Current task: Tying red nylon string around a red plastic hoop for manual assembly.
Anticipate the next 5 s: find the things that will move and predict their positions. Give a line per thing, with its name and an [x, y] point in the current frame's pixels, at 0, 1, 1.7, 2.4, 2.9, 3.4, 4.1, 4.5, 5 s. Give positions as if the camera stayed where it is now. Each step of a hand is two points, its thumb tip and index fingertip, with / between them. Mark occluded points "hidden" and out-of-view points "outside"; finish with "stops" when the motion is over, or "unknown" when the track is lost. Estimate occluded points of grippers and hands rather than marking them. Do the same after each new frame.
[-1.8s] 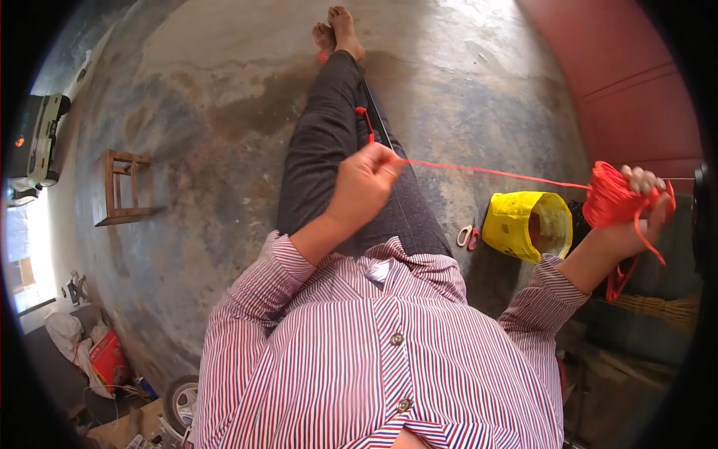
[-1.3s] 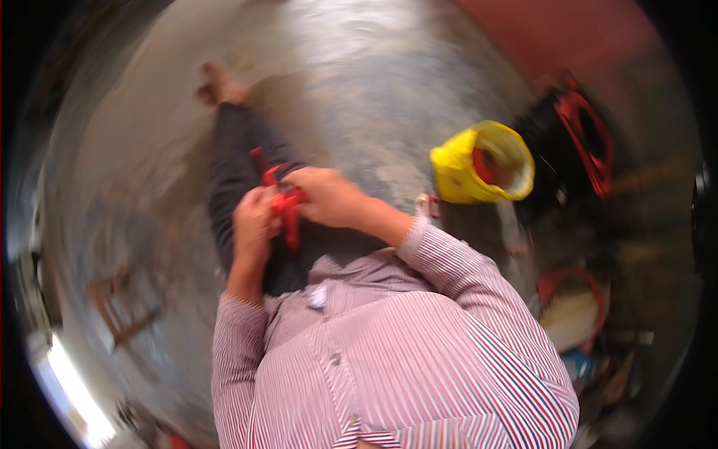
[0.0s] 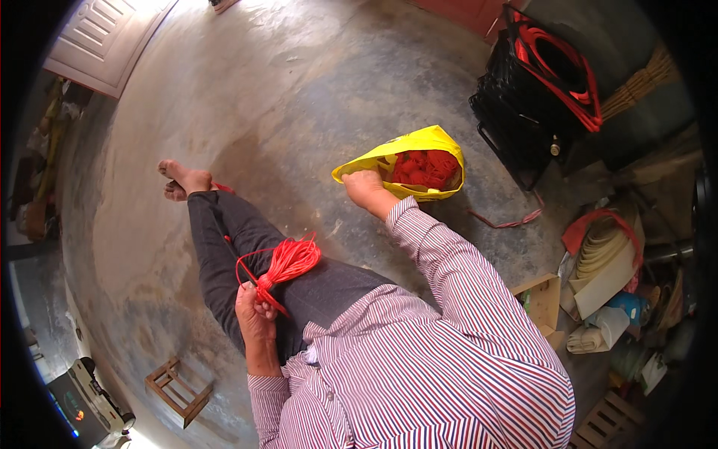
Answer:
bundle of red nylon string: [286, 266] [267, 273] [268, 267] [319, 235] [353, 202] [393, 214] [321, 255] [316, 258] [282, 280]
black metal frame with red hoop: [247, 273] [240, 267] [227, 275] [232, 272] [248, 260] [238, 257] [229, 239] [223, 241] [224, 244]
yellow bag: [406, 165] [433, 165] stops
left hand: [251, 285]/[251, 288] [238, 285]/[240, 291] [238, 276]/[243, 276] [254, 271]/[256, 268] [271, 267]/[280, 253] [252, 263]/[275, 255] [262, 255]/[289, 269] [255, 262]/[259, 254] [290, 285]/[272, 248]
right hand: [350, 184]/[351, 185] [288, 238]/[273, 219] [281, 273]/[269, 247] [303, 241]/[294, 227] [329, 190]/[334, 184] [370, 201]/[367, 190] [298, 258]/[302, 256] [300, 229]/[291, 239] [270, 276]/[264, 269]

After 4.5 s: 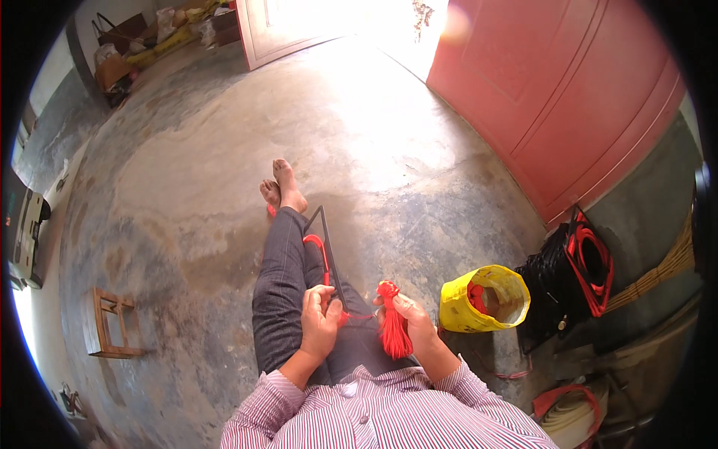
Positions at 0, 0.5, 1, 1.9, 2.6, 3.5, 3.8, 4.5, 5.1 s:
bundle of red nylon string: [393, 321] [371, 321] [286, 287] [394, 287] [383, 313] [384, 343] [393, 340] [380, 329] [359, 330]
left hand: [338, 297]/[336, 293] [379, 327]/[377, 295] [321, 303]/[325, 292] [343, 322]/[339, 313] [355, 320]/[350, 316] [355, 316]/[352, 311] [357, 316]/[352, 310] [355, 316]/[350, 310] [362, 316]/[351, 304]
right hand: [397, 294]/[380, 298] [375, 312]/[351, 306] [362, 294]/[360, 287] [414, 285]/[413, 276] [369, 308]/[367, 298] [365, 339]/[363, 331] [374, 335]/[377, 328] [360, 312]/[359, 309] [359, 342]/[354, 326]

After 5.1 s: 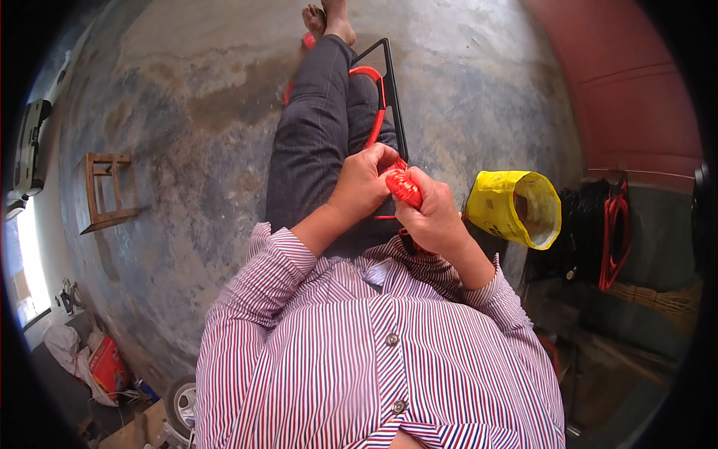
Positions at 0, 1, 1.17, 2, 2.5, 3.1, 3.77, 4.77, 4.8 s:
bundle of red nylon string: [405, 191] [412, 163] [471, 145] [458, 183] [458, 193] [360, 122] [468, 153] [428, 208] [432, 206]
left hand: [406, 175]/[395, 157] [405, 142]/[400, 155] [396, 135]/[391, 146] [389, 158]/[393, 148] [393, 168]/[388, 148] [383, 141]/[389, 122] [393, 166]/[390, 156] [405, 172]/[396, 160] [406, 173]/[396, 159]
right hand: [400, 207]/[400, 185] [401, 171]/[406, 141] [499, 144]/[492, 125] [440, 174]/[444, 177] [472, 166]/[447, 160] [449, 148]/[427, 138] [496, 158]/[487, 143] [421, 203]/[420, 181] [419, 205]/[418, 183]

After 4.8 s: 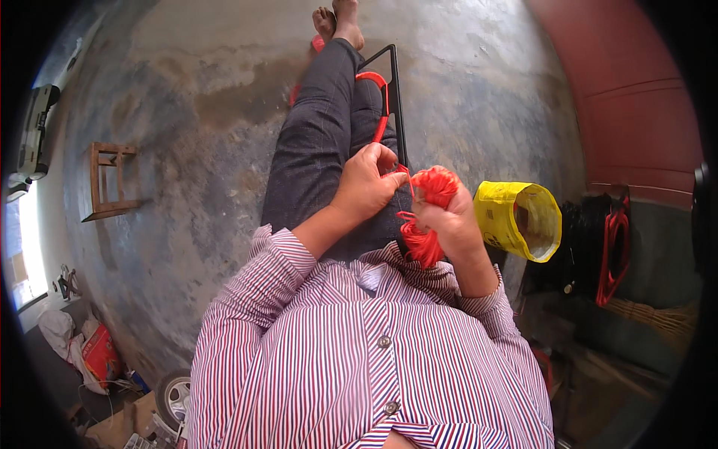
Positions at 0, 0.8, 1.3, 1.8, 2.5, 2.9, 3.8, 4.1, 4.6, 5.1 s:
bundle of red nylon string: [429, 213] [403, 158] [444, 144] [537, 216] [444, 214] [365, 139] [506, 180] [484, 177] [417, 185] [620, 186]
left hand: [405, 179]/[396, 164] [386, 144]/[377, 155] [392, 136]/[383, 144] [390, 131]/[395, 145] [436, 220]/[433, 178] [371, 137]/[378, 115] [391, 162]/[373, 124] [393, 164]/[373, 122] [393, 172]/[375, 122] [434, 200]/[448, 179]
right hand: [416, 211]/[416, 190] [397, 164]/[400, 140] [468, 143]/[467, 123] [565, 194]/[542, 180] [468, 189]/[436, 183] [443, 151]/[420, 156] [542, 189]/[526, 161] [487, 163]/[479, 144] [407, 184]/[403, 155] [642, 189]/[636, 172]

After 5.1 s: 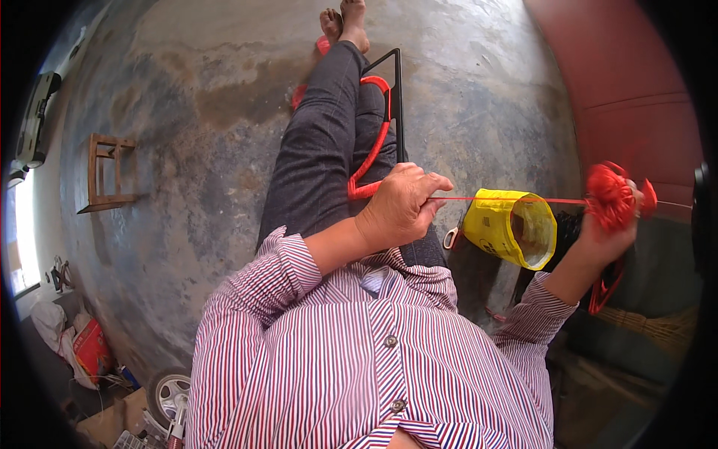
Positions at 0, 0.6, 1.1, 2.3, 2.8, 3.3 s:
bundle of red nylon string: [615, 198] [399, 172] [383, 155] [487, 195] [492, 217] [444, 211]
left hand: [434, 206]/[448, 187] [376, 144]/[369, 151] [380, 130]/[371, 139] [386, 143]/[397, 152] [385, 146]/[392, 150] [452, 221]/[464, 188]
right hand: [636, 200]/[631, 185] [399, 176]/[403, 149] [397, 173]/[408, 146] [478, 176]/[478, 177] [496, 189]/[484, 183] [469, 211]/[420, 185]

